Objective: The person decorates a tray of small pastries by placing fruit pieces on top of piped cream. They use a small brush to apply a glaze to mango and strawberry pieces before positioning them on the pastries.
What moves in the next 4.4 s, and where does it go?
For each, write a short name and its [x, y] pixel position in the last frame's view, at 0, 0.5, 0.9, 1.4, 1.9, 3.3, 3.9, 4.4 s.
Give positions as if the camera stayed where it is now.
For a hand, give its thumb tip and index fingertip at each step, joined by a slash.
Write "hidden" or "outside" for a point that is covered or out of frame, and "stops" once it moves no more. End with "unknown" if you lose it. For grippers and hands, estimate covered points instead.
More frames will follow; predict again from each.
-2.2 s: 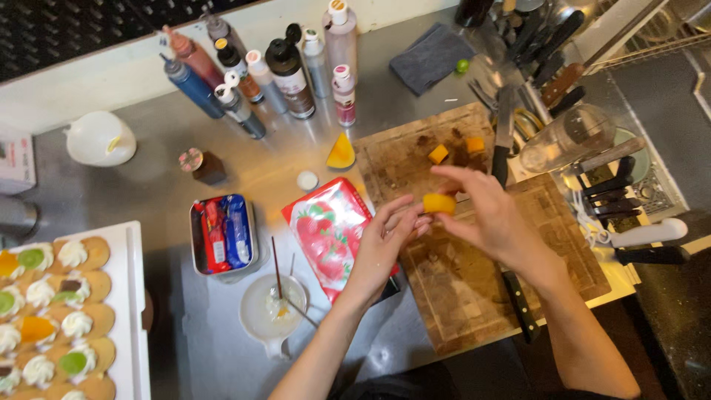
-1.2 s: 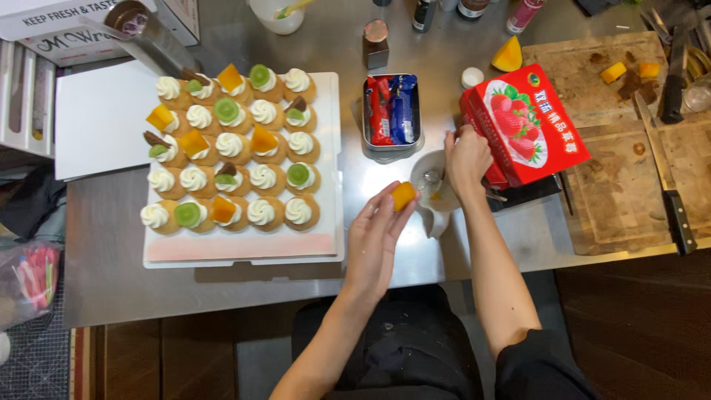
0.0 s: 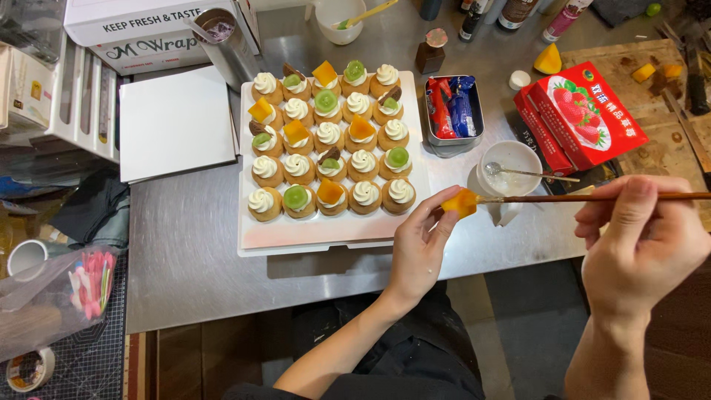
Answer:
yellow mango piece: [460, 202] [437, 200] [437, 214] [278, 166] [237, 134] [257, 152] [256, 167] [256, 167]
thin wooden-handled brush: [589, 198] [550, 229] [548, 173] [487, 169] stops
left hand: [455, 214]/[458, 188] [423, 208]/[435, 188] [429, 218]/[440, 201] [281, 177]/[277, 152] [251, 142]/[243, 114] [257, 156]/[251, 149] [205, 200]/[237, 187] [181, 264]/[206, 233]
right hand: [647, 182]/[609, 205] [615, 222]/[575, 235] [561, 168]/[552, 171] [520, 159]/[527, 143] [260, 139]/[256, 125] [273, 151]/[268, 143] [340, 70]/[329, 88] [597, 114]/[562, 119]

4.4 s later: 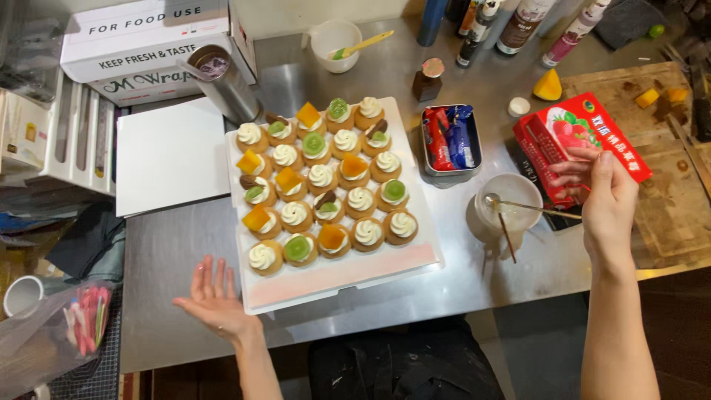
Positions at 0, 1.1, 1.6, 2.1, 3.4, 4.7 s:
yellow mango piece: [677, 96] [668, 100] [659, 98] [661, 108] [482, 207] [419, 268]
thin wooden-handled brush: [505, 233] [505, 233] [505, 233] [505, 233] [509, 224] [565, 315]
left hand: [177, 302]/[203, 266] [581, 199]/[568, 181] [608, 157]/[600, 138] [595, 165]/[589, 146] [465, 212]/[461, 191] [401, 268]/[427, 244]
right hand: [608, 151]/[570, 152] [657, 104]/[670, 90] [637, 117]/[651, 99] [655, 122]/[649, 101] [517, 251]/[502, 222] [609, 283]/[578, 287]

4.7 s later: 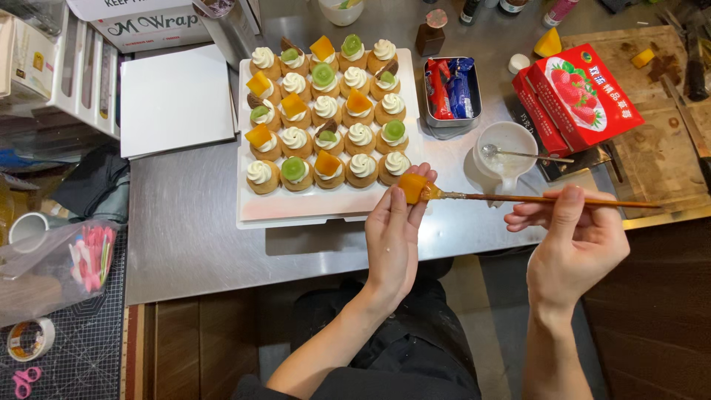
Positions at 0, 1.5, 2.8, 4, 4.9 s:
yellow mango piece: [412, 187] [423, 184] [399, 149] [394, 152] [406, 154]
thin wooden-handled brush: [539, 199] hidden [545, 164] stops
left hand: [396, 188]/[420, 170] [398, 174]/[413, 152] [408, 206]/[394, 203] [397, 166]/[391, 153] [214, 221]/[234, 198]
right hand: [581, 186]/[556, 198] [436, 195]/[428, 178] [412, 154]/[406, 143] [409, 159]/[395, 142] [468, 164]/[459, 158]

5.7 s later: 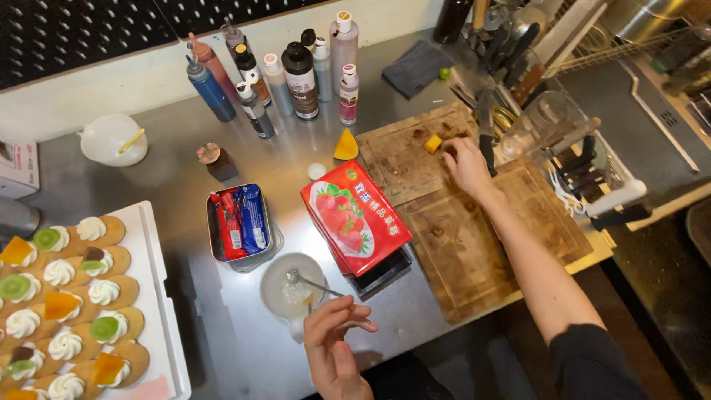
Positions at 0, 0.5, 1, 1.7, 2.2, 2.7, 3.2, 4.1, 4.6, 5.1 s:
yellow mango piece: [433, 143] [426, 129] [293, 231] [219, 327] [197, 342] [162, 344] [153, 346] [240, 290] [364, 272] [450, 207]
thin wooden-handled brush: hidden hidden hidden [331, 282] [284, 375] [218, 382] outside [358, 269] [319, 276] [319, 276]
long black-handled serrated knife: [470, 216] [470, 216] [470, 216] [470, 216] [470, 216] [470, 216] [470, 216] [470, 216] [470, 216] [484, 212]
left hand: [335, 341]/[336, 311] [314, 261]/[304, 243] [310, 243]/[288, 219] [195, 337]/[221, 310] [159, 358]/[198, 320] [130, 362]/[159, 324] [117, 366]/[153, 330] [212, 304]/[233, 278] [355, 284]/[363, 259] [456, 209]/[452, 194]
right hand: [443, 154]/[445, 140] [415, 130]/[418, 123] [307, 245]/[280, 213] [343, 291]/[352, 281] [294, 375]/[294, 360] [204, 382]/[223, 359] outside/[237, 385] [360, 265]/[354, 265] [377, 273]/[374, 271] [495, 227]/[486, 223]

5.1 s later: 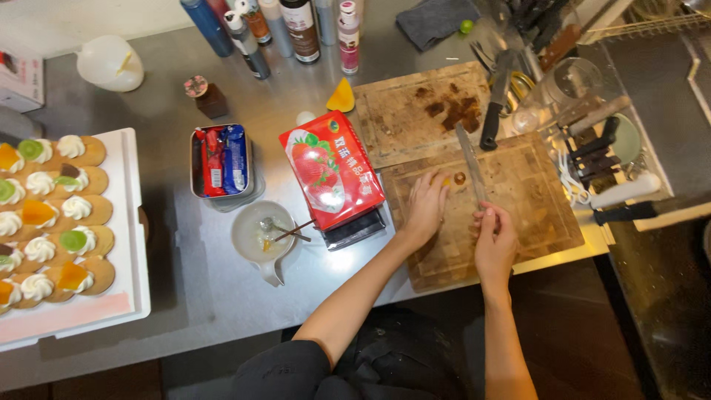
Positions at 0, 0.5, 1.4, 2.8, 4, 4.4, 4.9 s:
red strawberry-print box lid: [331, 170] [332, 164] [420, 80] [404, 99] stops
white padding sheet: hidden hidden [344, 170] [404, 97] stops
whole red strawberry: hidden hidden hidden [307, 159] [307, 159] [312, 160] [329, 172]
left hand: [448, 183]/[447, 167] [316, 178]/[301, 189] [328, 183]/[306, 151] [269, 169]/[265, 155] [277, 162]/[271, 148] [334, 188]/[335, 169] [333, 185]/[320, 159]
right hand: [488, 209]/[480, 203] [375, 178]/[378, 166] [433, 126]/[435, 89] [316, 152]/[330, 140] [321, 136]/[324, 120] [331, 134]/[333, 115] [354, 175]/[350, 159]

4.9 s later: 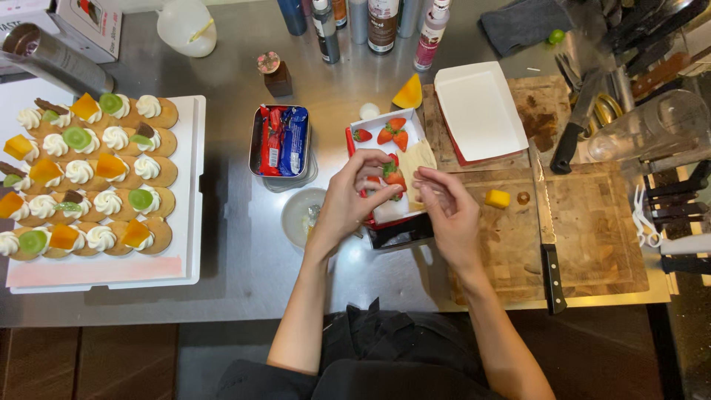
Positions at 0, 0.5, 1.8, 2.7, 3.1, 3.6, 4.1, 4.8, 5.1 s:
thin wooden-handled brush: [352, 225] [352, 225] [352, 225] [354, 220] [364, 242] [195, 267] [107, 262] [129, 170] [129, 177]
whole red strawberry: [393, 178] [354, 218] [244, 208] [244, 215] [224, 224] [139, 217] [89, 194] [62, 184] [48, 185]
left hand: [397, 192]/[388, 163] [344, 236]/[338, 201] [216, 204]/[228, 198] [217, 210]/[227, 208] [195, 221]/[202, 216] [97, 219]/[108, 210] [43, 194]/[58, 188] [16, 184]/[24, 178] [1, 180]/[7, 173]
right hand: [423, 187]/[420, 169] [354, 242]/[367, 214] [362, 247]/[374, 245] [340, 220]/[343, 219] [370, 243]/[361, 241] [168, 267]/[190, 259] [64, 267]/[101, 245] [99, 160]/[121, 172] [95, 168]/[124, 179]

